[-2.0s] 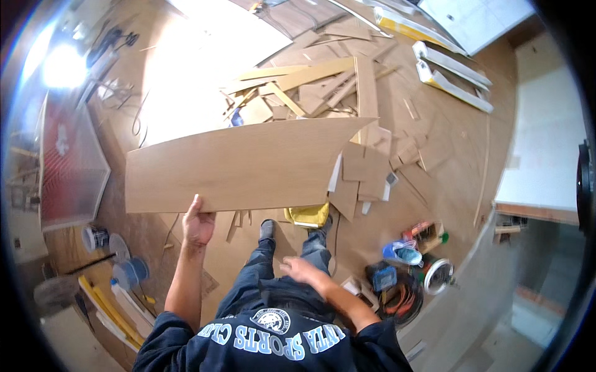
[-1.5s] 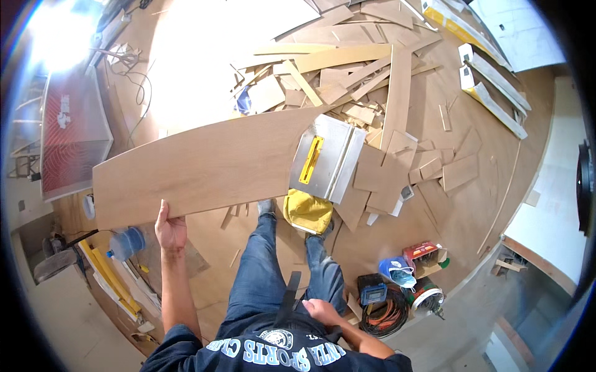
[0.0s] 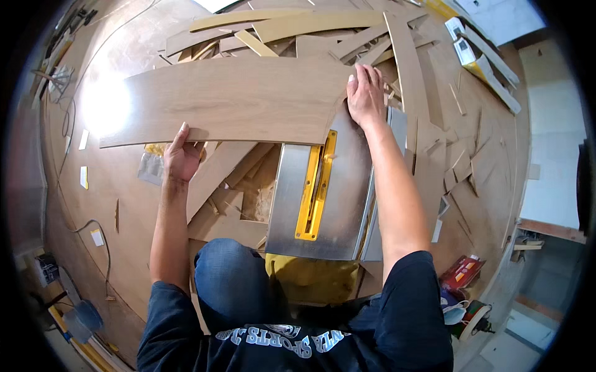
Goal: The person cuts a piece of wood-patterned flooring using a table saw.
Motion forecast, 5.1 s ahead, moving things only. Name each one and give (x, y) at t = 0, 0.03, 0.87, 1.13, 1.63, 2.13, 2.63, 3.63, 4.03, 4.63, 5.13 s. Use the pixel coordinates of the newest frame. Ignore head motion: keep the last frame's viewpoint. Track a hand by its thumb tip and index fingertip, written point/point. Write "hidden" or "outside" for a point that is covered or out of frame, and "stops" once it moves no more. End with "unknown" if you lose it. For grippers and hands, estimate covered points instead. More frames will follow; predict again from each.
wood-patterned flooring plank: (226, 102) (228, 102) (231, 110) (231, 113) (232, 112) (234, 112) (232, 113) (229, 120) (228, 122) (227, 125) (227, 127)
left hand: (183, 127)/(188, 126) (183, 128)/(190, 126) (180, 140)/(185, 137) (178, 143)/(183, 139) (177, 144)/(183, 140) (177, 145)/(184, 140) (177, 148)/(182, 143) (176, 154)/(180, 150) (176, 157)/(179, 153) (176, 162)/(178, 156) (174, 165)/(177, 160)
right hand: (350, 78)/(357, 64) (350, 78)/(357, 65) (351, 82)/(356, 67) (350, 82)/(355, 68) (350, 84)/(356, 68) (350, 85)/(354, 70) (350, 86)/(355, 73) (348, 91)/(354, 76) (347, 92)/(353, 78) stops

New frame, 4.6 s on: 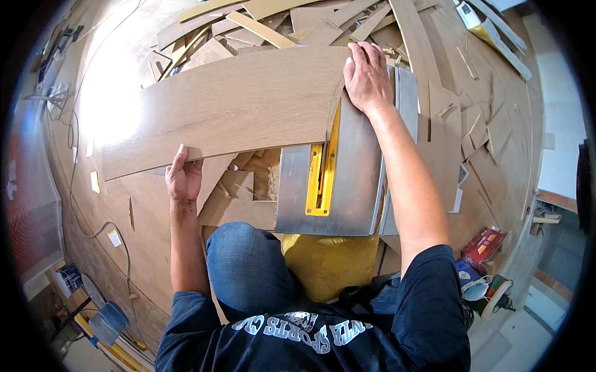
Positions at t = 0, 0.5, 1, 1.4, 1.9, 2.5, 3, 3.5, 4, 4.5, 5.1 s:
wood-patterned flooring plank: (227, 106) (227, 108) (228, 110) (227, 114) (224, 106) (225, 96) (225, 110) (224, 119) (225, 120) (224, 104) (225, 115)
left hand: (181, 151)/(182, 145) (179, 154)/(181, 149) (178, 158)/(181, 153) (177, 163)/(180, 157) (177, 151)/(182, 145) (177, 140)/(183, 136) (178, 156)/(181, 152) (176, 165)/(181, 161) (175, 166)/(180, 160) (177, 150)/(181, 146) (176, 160)/(180, 156)

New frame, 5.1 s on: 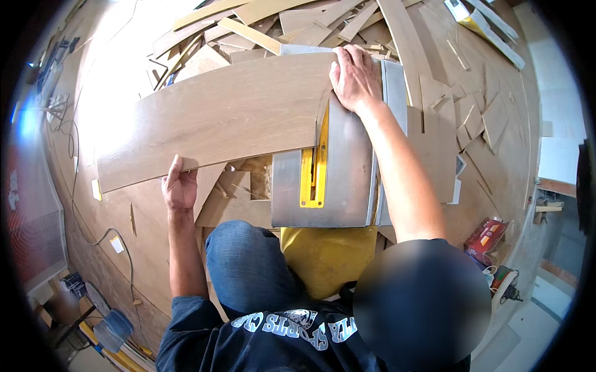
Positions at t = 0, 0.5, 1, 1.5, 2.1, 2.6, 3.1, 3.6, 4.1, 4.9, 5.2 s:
wood-patterned flooring plank: (219, 115) (218, 118) (217, 92) (215, 107) (215, 121) (217, 125) (218, 114) (218, 117) (218, 121) (220, 125) (220, 117)
left hand: (174, 162)/(178, 158) (172, 166)/(176, 162) (173, 135)/(177, 130) (174, 153)/(179, 148) (173, 170)/(178, 166) (173, 177)/(177, 172) (170, 163)/(175, 156) (170, 167)/(176, 162) (171, 172)/(175, 166) (170, 176)/(175, 170) (169, 165)/(173, 159)
right hand: (335, 65)/(340, 50) (332, 66)/(336, 50) (333, 46)/(338, 33) (332, 58)/(337, 43) (330, 69)/(336, 52) (330, 75)/(335, 58) (331, 64)/(336, 50) (331, 67)/(336, 51) (331, 71)/(336, 54) (330, 75)/(336, 58) (332, 69)/(338, 52)

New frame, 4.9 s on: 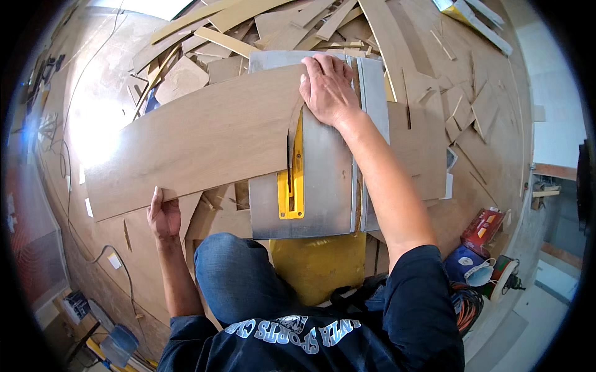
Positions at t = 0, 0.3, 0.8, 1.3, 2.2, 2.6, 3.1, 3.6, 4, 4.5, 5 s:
wood-patterned flooring plank: (197, 139) (195, 131) (194, 135) (193, 135) (207, 75) (215, 72) (215, 83) (211, 73) stops
thin flooring offcut sliver: hidden hidden hidden hidden hidden hidden hidden (249, 139) (249, 139) (249, 139) (233, 133)
left hand: (154, 192)/(158, 186) (152, 182)/(156, 176) (155, 187)/(158, 181) (154, 186)/(158, 180) (163, 89)/(165, 85) (173, 81)/(176, 78) (171, 90)/(175, 85) (168, 86)/(171, 84) (233, 134)/(229, 136) (234, 149)/(232, 146) (247, 140)/(242, 136)
right hand: (304, 78)/(309, 59) (306, 71)/(312, 53) (305, 74)/(311, 55) (304, 74)/(309, 55) (319, 66)/(333, 58) (333, 85)/(347, 74) (333, 96)/(347, 83) (328, 77)/(340, 67) (329, 61)/(339, 49) stops

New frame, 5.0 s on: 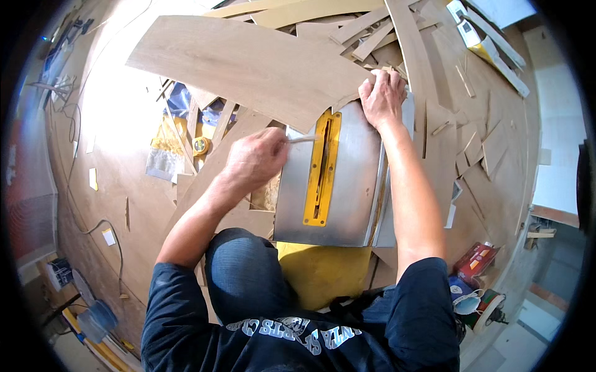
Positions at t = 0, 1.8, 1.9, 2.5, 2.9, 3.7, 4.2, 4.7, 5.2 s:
wood-patterned flooring plank: (251, 68) (229, 121) (228, 122) (219, 132) (222, 136) (220, 125) (220, 141) (218, 147) (219, 131)
left hand: (282, 145)/(277, 140) (186, 161)/(191, 158) (187, 161)/(192, 158) (187, 167)/(192, 164) (185, 174)/(191, 171) (185, 163)/(191, 160) (185, 180)/(191, 177) (186, 185)/(192, 181) (186, 172)/(191, 169)
right hand: (364, 83)/(375, 72) (350, 83)/(354, 69) (353, 84)/(356, 70) (351, 89)/(355, 73) (349, 92)/(353, 77) (350, 86)/(354, 71) (347, 95)/(351, 79) (346, 98)/(348, 81) (346, 84)/(348, 69)

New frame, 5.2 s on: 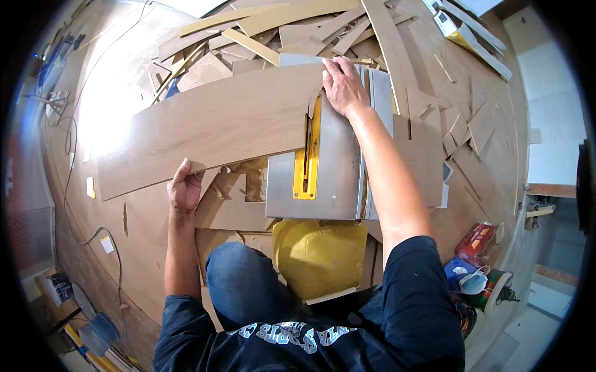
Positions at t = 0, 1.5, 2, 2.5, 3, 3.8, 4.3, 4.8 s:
wood-patterned flooring plank: (212, 121) (213, 119) (212, 131) (211, 142) (212, 150) (214, 91) (243, 65) (251, 61)
left hand: (182, 164)/(187, 161) (183, 163)/(188, 160) (182, 175)/(187, 173) (181, 186)/(186, 183) (180, 195)/(185, 192) (178, 109)/(184, 107) (220, 66)/(224, 73) (249, 78)/(241, 84)
right hand: (326, 72)/(327, 59) (326, 70)/(327, 57) (323, 79)/(324, 65) (322, 88)/(324, 73) (322, 94)/(323, 79) (328, 79)/(338, 64) (347, 115)/(358, 97) (342, 117)/(356, 100)

